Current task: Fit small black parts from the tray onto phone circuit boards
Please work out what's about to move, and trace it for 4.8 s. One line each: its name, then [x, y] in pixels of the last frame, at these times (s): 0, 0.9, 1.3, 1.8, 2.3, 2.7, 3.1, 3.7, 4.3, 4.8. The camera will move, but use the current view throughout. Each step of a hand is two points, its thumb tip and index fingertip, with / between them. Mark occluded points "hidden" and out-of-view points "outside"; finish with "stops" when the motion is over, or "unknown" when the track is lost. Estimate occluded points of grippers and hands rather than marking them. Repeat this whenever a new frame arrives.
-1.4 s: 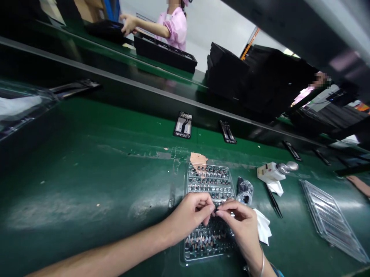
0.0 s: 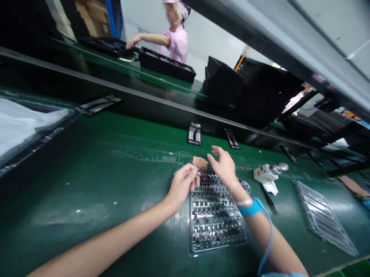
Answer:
open black phone with exposed circuit board: [195, 133] [204, 172] [232, 221] [230, 226] [231, 223] [222, 228] [217, 228] [225, 199] [218, 208] [221, 196]
small black part: [199, 172] [201, 167] [215, 185] hidden hidden hidden hidden hidden hidden hidden
left hand: [198, 170]/[198, 177] [203, 167]/[202, 172] [214, 187]/[216, 193] [215, 204]/[222, 207] [218, 198]/[221, 189] [218, 209]/[217, 201] [216, 204]/[213, 204] [220, 225]/[228, 187] [206, 189]/[231, 214] [215, 191]/[220, 213]
right hand: [210, 157]/[213, 149] [214, 189]/[220, 170] [232, 196]/[224, 187] [224, 204]/[217, 199] [227, 197]/[221, 193] [221, 200]/[222, 207] [218, 203]/[221, 211] [236, 191]/[233, 195] [233, 200]/[231, 201] [242, 191]/[239, 184]

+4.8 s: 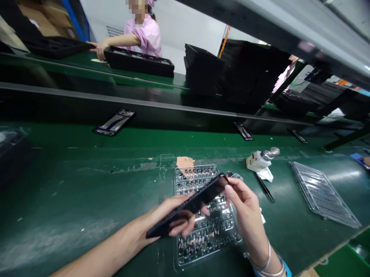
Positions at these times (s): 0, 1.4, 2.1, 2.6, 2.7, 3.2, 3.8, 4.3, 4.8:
open black phone with exposed circuit board: [188, 206] [165, 130] stops
small black part: hidden hidden [184, 206] [183, 204] [183, 206] [186, 208] [186, 211] [185, 211] [185, 215]
left hand: [195, 194]/[203, 217] [187, 219]/[198, 216] [180, 206]/[182, 215] [180, 208]/[180, 218] [180, 206]/[180, 216] [182, 207]/[186, 215] [182, 211]/[183, 220] [181, 211]/[183, 220] [184, 213]/[183, 224]
right hand: [226, 188]/[223, 180] [211, 198]/[208, 198] [187, 206]/[188, 208] [191, 205]/[195, 210] [197, 201]/[201, 206] [213, 199]/[215, 199] [237, 194]/[237, 192] [237, 194]/[238, 191] [237, 194]/[239, 194]

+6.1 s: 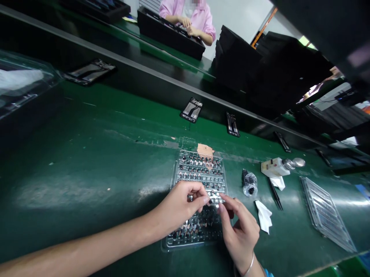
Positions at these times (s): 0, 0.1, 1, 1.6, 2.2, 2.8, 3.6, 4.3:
open black phone with exposed circuit board: [192, 110] [192, 110] [199, 107] [193, 151] [241, 245] [220, 244] [216, 242] [212, 242]
small black part: [210, 202] [210, 202] [191, 151] [188, 149] [214, 186] hidden hidden hidden
left hand: [210, 198]/[206, 207] [209, 198]/[207, 207] [191, 149]/[189, 156] [191, 149]/[190, 156] [208, 184]/[214, 191] [200, 210]/[217, 212] [209, 214]/[211, 202] [212, 207]/[212, 203]
right hand: [222, 208]/[221, 196] [222, 207]/[221, 196] [195, 116]/[200, 113] [211, 178]/[221, 149] [230, 195]/[218, 181] [218, 202]/[210, 192] [216, 200]/[219, 210] [216, 200]/[218, 208]

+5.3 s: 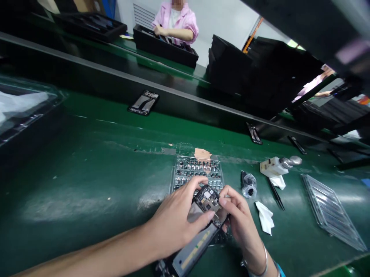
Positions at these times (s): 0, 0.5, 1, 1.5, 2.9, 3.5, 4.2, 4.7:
open black phone with exposed circuit board: [194, 233] [208, 217] [218, 210] [209, 181] [214, 125] [225, 132] stops
left hand: [212, 213]/[210, 184] [204, 213]/[228, 199] [193, 203]/[222, 215] [195, 173]/[195, 171] [214, 149]/[217, 143] [211, 202]/[208, 211] [206, 194]/[202, 204] [204, 195]/[205, 204]
right hand: [220, 197]/[222, 204] [232, 198]/[228, 190] [228, 204]/[226, 204] [233, 190]/[231, 180] [214, 207]/[212, 212] [213, 199]/[214, 208] [214, 200]/[214, 203] [220, 196]/[220, 198]

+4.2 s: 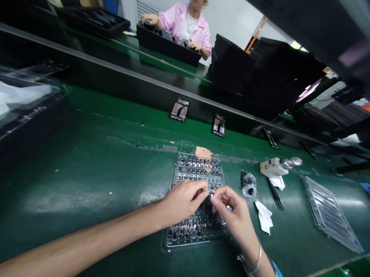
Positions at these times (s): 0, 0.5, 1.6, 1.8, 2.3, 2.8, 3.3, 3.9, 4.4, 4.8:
open black phone with exposed circuit board: [179, 110] [179, 110] [179, 110] [179, 110] [179, 110] [179, 110] [179, 110] [179, 110] [209, 117] [215, 123]
small black part: [210, 195] [210, 193] [209, 195] [209, 195] [211, 200] [211, 200] [211, 200] [212, 196] [211, 188] [198, 164]
left hand: [207, 192]/[203, 202] [205, 193]/[205, 202] [206, 195]/[206, 204] [207, 196]/[206, 205] [211, 198]/[209, 206] [211, 197]/[207, 207] [211, 197]/[209, 206] [214, 194]/[211, 202] [214, 182]/[208, 191] [199, 161]/[197, 170]
right hand: [215, 197]/[215, 201] [220, 194]/[220, 196] [255, 201]/[254, 195] [252, 197]/[251, 195] [228, 210]/[225, 207] [218, 208]/[213, 203] [216, 204]/[213, 203] [225, 163]/[225, 154] [207, 125]/[213, 123] [216, 123]/[219, 122]

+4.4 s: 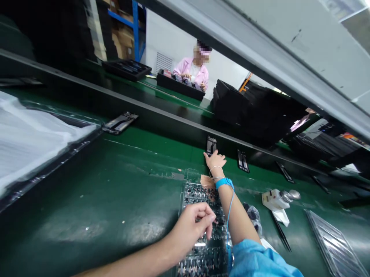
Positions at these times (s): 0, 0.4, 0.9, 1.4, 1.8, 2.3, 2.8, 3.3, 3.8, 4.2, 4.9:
open black phone with exposed circuit board: [212, 147] [217, 153] [233, 256] [253, 266] [238, 269] [237, 269] [231, 271] [228, 275] [226, 262] [247, 241] [235, 245]
small black part: [216, 220] [205, 194] [224, 248] [230, 255] hidden hidden hidden hidden hidden hidden hidden
left hand: [219, 214]/[214, 223] [206, 192]/[204, 201] [226, 240]/[221, 248] [230, 251]/[229, 260] [217, 232]/[224, 238] [219, 254]/[221, 247] [220, 252]/[221, 239] [219, 244]/[219, 245] [225, 247]/[224, 220] [226, 276]/[243, 229] [224, 238]/[250, 265]
right hand: [210, 153]/[214, 151] [218, 153]/[220, 152] [243, 228]/[239, 208] [244, 236]/[237, 226] [231, 244]/[227, 233] [230, 244]/[227, 231] [227, 242]/[226, 249] [223, 244]/[227, 258] [232, 236]/[234, 250] [249, 232]/[243, 220] [241, 239]/[239, 243]

